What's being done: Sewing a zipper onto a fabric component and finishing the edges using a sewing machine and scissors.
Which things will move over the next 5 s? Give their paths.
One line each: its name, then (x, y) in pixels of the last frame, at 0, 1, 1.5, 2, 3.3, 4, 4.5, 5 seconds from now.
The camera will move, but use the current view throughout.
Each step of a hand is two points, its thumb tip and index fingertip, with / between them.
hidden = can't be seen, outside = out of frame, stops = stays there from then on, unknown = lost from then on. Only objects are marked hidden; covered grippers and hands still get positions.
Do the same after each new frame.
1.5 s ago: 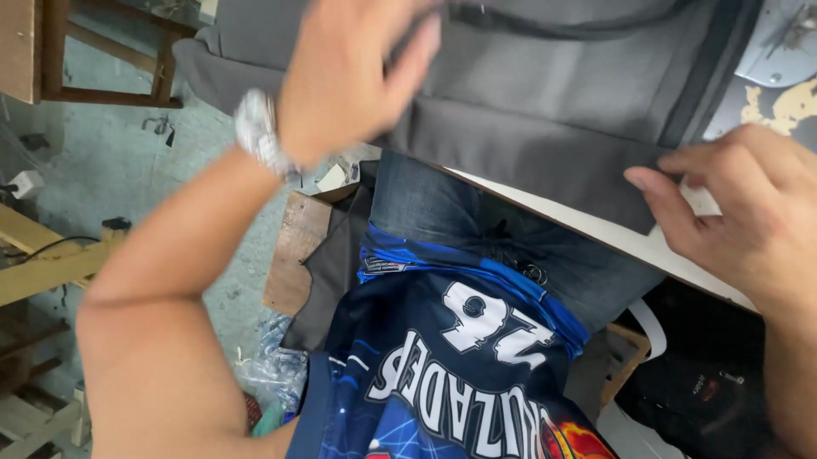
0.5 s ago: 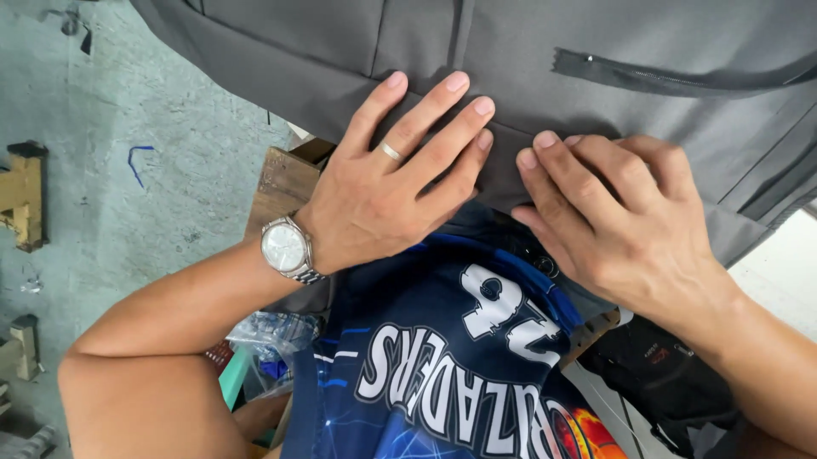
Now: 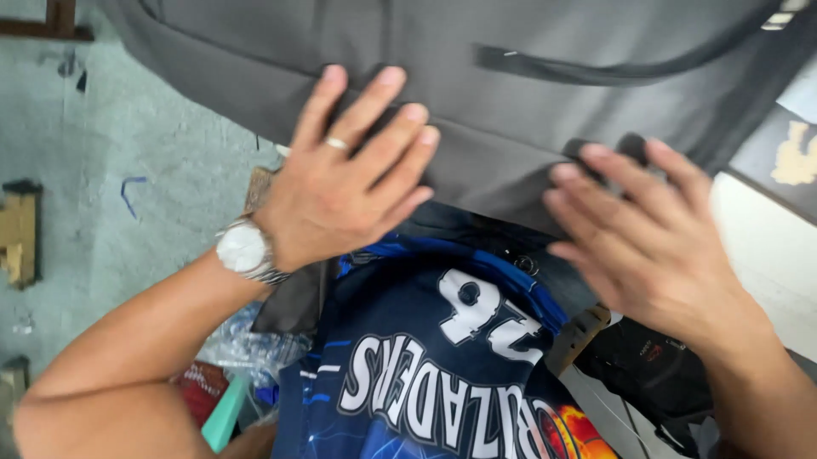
grey fabric garment with black zipper: (447, 70) (482, 92) (467, 112) (478, 134) (478, 134) (478, 134) (459, 145) (454, 118)
left hand: (438, 189)/(429, 139) (557, 230)/(600, 204) (567, 222)/(601, 203) (581, 208)/(594, 197) (580, 192)/(589, 191) (577, 193)/(591, 190) (580, 188)/(592, 187) (575, 204)/(591, 174)
right hand: (549, 241)/(549, 196) (775, 261)/outside (767, 225)/(693, 231) (631, 259)/(620, 203) (555, 220)/(634, 237) (546, 234)/(609, 194) (543, 216)/(606, 181) (532, 207)/(605, 174)

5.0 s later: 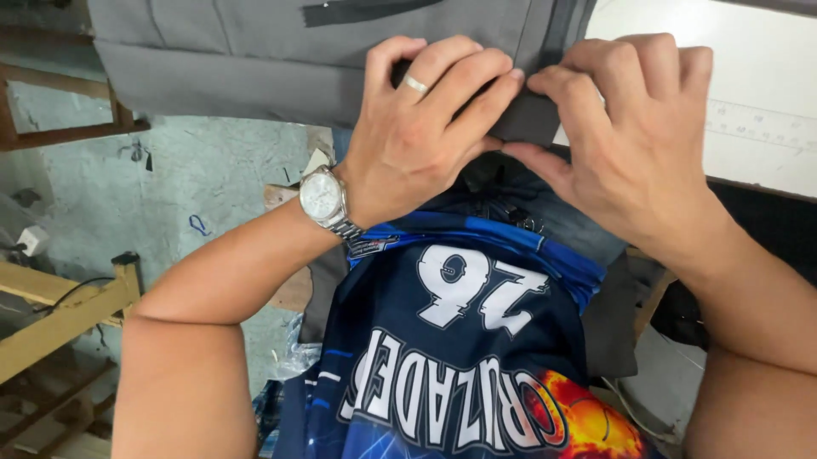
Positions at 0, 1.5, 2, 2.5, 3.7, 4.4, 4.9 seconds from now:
grey fabric garment with black zipper: (287, 38) (199, 65) (214, 44) (275, 7) outside outside outside
left hand: (516, 117)/(511, 73) (473, 44)/(458, 76) (474, 53)/(463, 66) (463, 168)/(507, 91) (487, 76)/(468, 76) (402, 28)/(391, 32) (481, 140)/(507, 74)

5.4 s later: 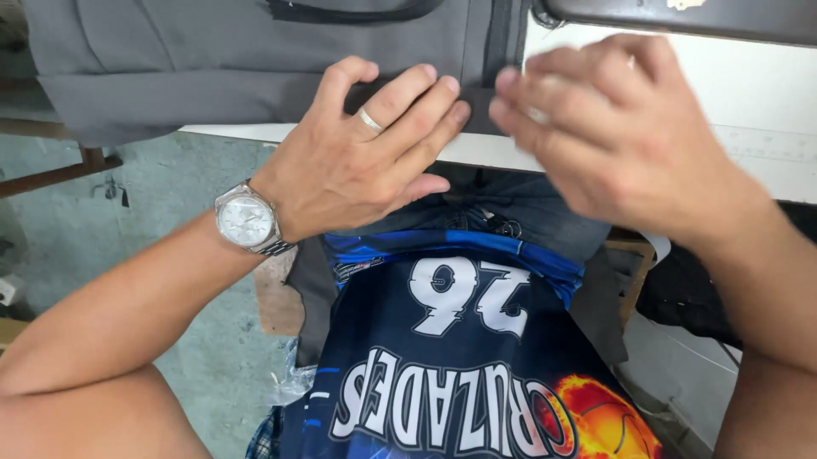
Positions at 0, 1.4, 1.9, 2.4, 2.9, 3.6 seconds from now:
grey fabric garment with black zipper: (255, 45) outside stops
left hand: (454, 177)/(458, 105) (407, 138)/(422, 122) (404, 145)/(417, 124) (403, 142)/(414, 121) (396, 142)/(398, 114) (386, 140)/(389, 111)

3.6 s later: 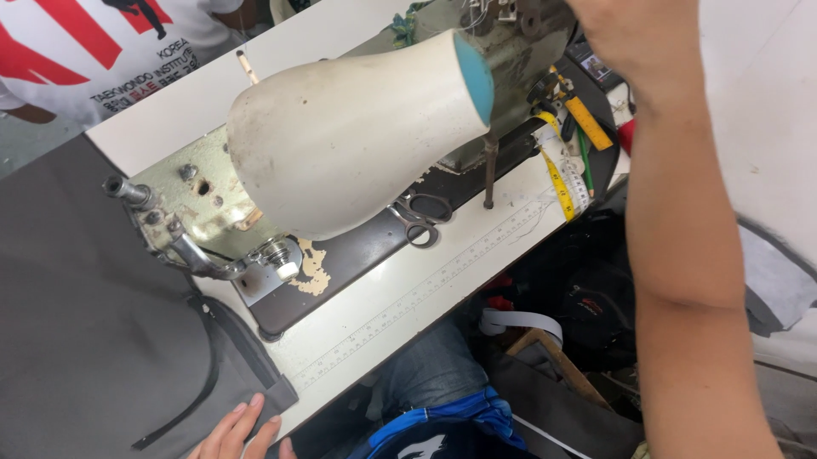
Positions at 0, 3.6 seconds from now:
left hand: (287, 437)/(276, 417) (283, 427)/(263, 394)
right hand: outside/(567, 22) (357, 305)/(342, 318)

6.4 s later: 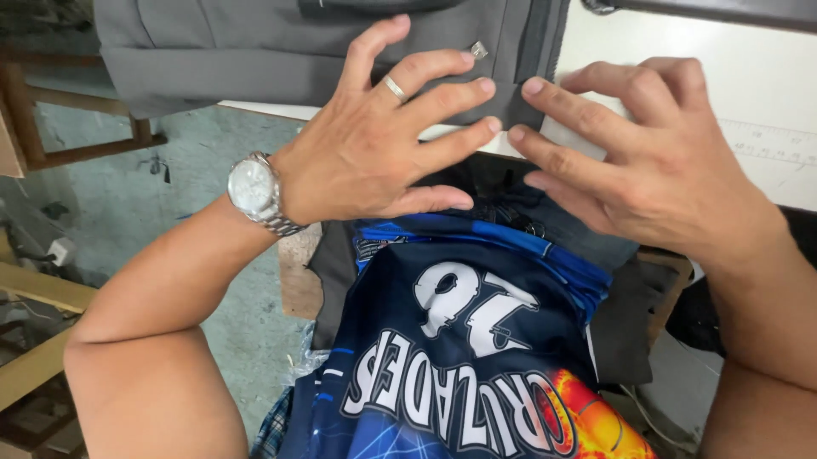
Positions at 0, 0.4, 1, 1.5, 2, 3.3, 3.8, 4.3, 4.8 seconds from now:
small metal hook fastener: (477, 51) (497, 60) hidden hidden hidden hidden hidden hidden hidden
left hand: (484, 205)/(487, 123) (487, 52)/(481, 54) (514, 68)/(514, 79) (492, 97)/(484, 120) (494, 101)/(496, 117) (503, 102)/(500, 114) (500, 99)/(500, 113) (503, 91)/(510, 85) (513, 105)/(495, 120)
right hand: (523, 164)/(517, 130) (518, 163)/(517, 132) (524, 152)/(513, 134) (528, 149)/(512, 131) (529, 148)/(513, 131) (528, 159)/(516, 131) (526, 154)/(515, 127) (528, 145)/(516, 127) (532, 149)/(527, 128)

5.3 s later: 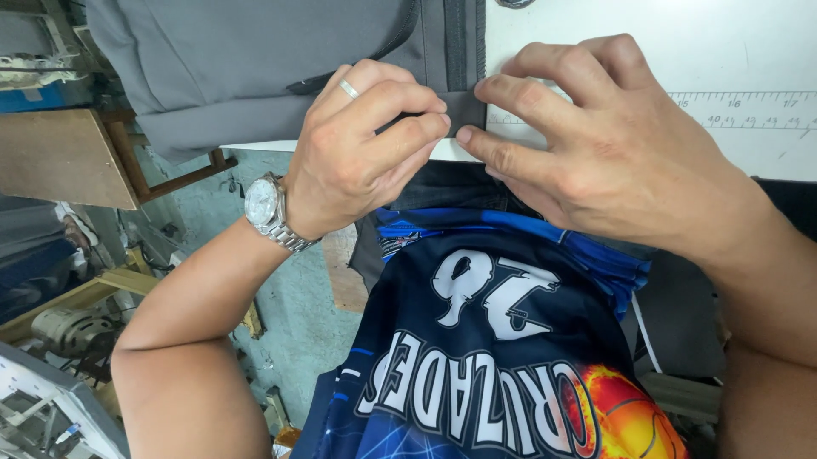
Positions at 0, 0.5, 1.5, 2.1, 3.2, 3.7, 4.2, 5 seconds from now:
grey fabric garment with black zipper: (274, 57) (274, 57) (274, 57) (274, 57) (212, 26) (119, 91) (270, 125) (321, 144)
small metal hook fastener: hidden hidden hidden hidden (439, 105) (473, 143) (503, 175) (516, 174)
left hand: (442, 111)/(437, 126) (435, 105)/(439, 124) (447, 114)/(441, 123) (433, 109)/(436, 126) (412, 101)/(394, 90) unknown
right hand: (488, 147)/(468, 133) (488, 146)/(470, 133) (488, 146)/(474, 136) (489, 141)/(475, 134) (455, 103)/(478, 105) (419, 87)/(448, 125) (506, 192)/(495, 168) (535, 189)/(523, 173)

